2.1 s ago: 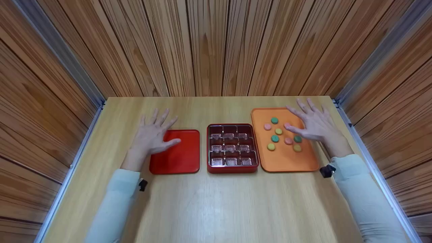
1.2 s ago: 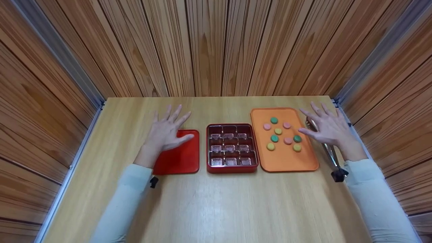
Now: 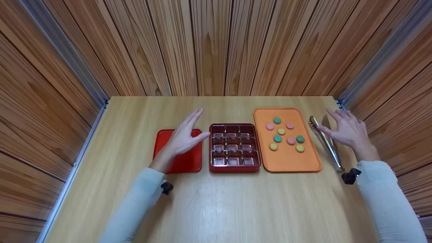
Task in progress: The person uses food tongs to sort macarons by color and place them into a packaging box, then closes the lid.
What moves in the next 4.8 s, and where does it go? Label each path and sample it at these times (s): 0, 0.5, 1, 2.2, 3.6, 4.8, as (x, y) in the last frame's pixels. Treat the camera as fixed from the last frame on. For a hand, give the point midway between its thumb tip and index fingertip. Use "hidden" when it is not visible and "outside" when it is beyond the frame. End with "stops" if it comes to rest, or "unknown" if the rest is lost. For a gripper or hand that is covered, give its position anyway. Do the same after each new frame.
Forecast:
metal food tongs: (329, 143) (329, 143) (329, 143) (328, 142) (331, 132) (316, 124)
left hand: (209, 121) (214, 130) (216, 139) (218, 149) stops
right hand: (325, 119) (324, 127) (326, 132) (329, 137) (335, 136) (322, 127)

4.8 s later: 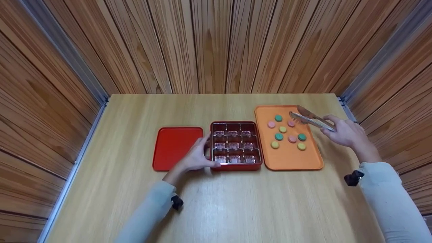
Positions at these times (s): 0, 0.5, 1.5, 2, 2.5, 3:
metal food tongs: (319, 122) (314, 123) (311, 126) (312, 122) (307, 120) (299, 117)
pink macaron: (292, 124) (292, 124) (291, 123) (292, 119) (286, 117) (277, 115)
right hand: (325, 125) (319, 127) (317, 131) (317, 127) (313, 125) (306, 122)

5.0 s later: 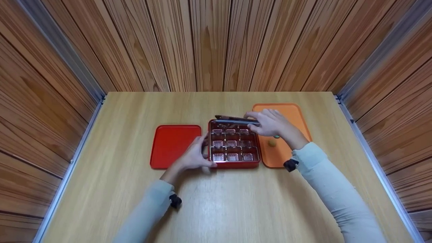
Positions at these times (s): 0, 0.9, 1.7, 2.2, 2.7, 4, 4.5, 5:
metal food tongs: (241, 121) (236, 124) (249, 119) (268, 116) (281, 117) (287, 123) (287, 122) (289, 116)
pink macaron: (221, 124) (217, 129) stops
right hand: (250, 122) (245, 125) (258, 122) (278, 120) (291, 121) (294, 128) (295, 127) (296, 121)

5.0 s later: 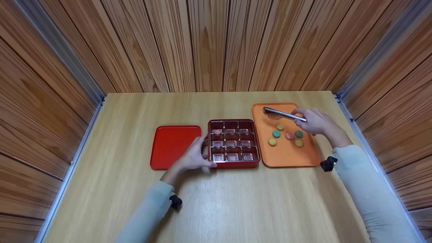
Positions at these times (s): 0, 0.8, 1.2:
metal food tongs: (288, 115) (273, 116) (263, 119)
pink macaron: (270, 114) (253, 115) (242, 120)
right hand: (295, 120) (282, 120) (273, 122)

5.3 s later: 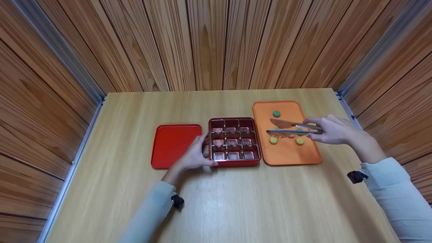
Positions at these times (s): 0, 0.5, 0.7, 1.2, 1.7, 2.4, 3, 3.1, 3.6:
metal food tongs: (298, 128) (308, 127) (310, 128) (310, 129) (310, 130) (308, 124) (294, 121) (291, 121) (279, 123)
pink macaron: (291, 135) (291, 135) (291, 135) (291, 135) (290, 134) (285, 127) (271, 124) (268, 124) (256, 126)
right hand: (308, 132) (315, 131) (317, 132) (318, 135) (318, 136) (316, 130) (303, 124) (300, 124) (288, 125)

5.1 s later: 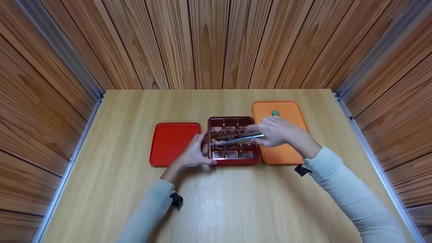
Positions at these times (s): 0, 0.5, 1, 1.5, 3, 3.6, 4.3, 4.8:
metal food tongs: (243, 138) (239, 140) (239, 141) (243, 137) (285, 131) (292, 133) stops
pink macaron: (221, 145) (218, 148) (218, 152) stops
right hand: (253, 136) (249, 141) (248, 139) (255, 135) (294, 135) (302, 136) stops

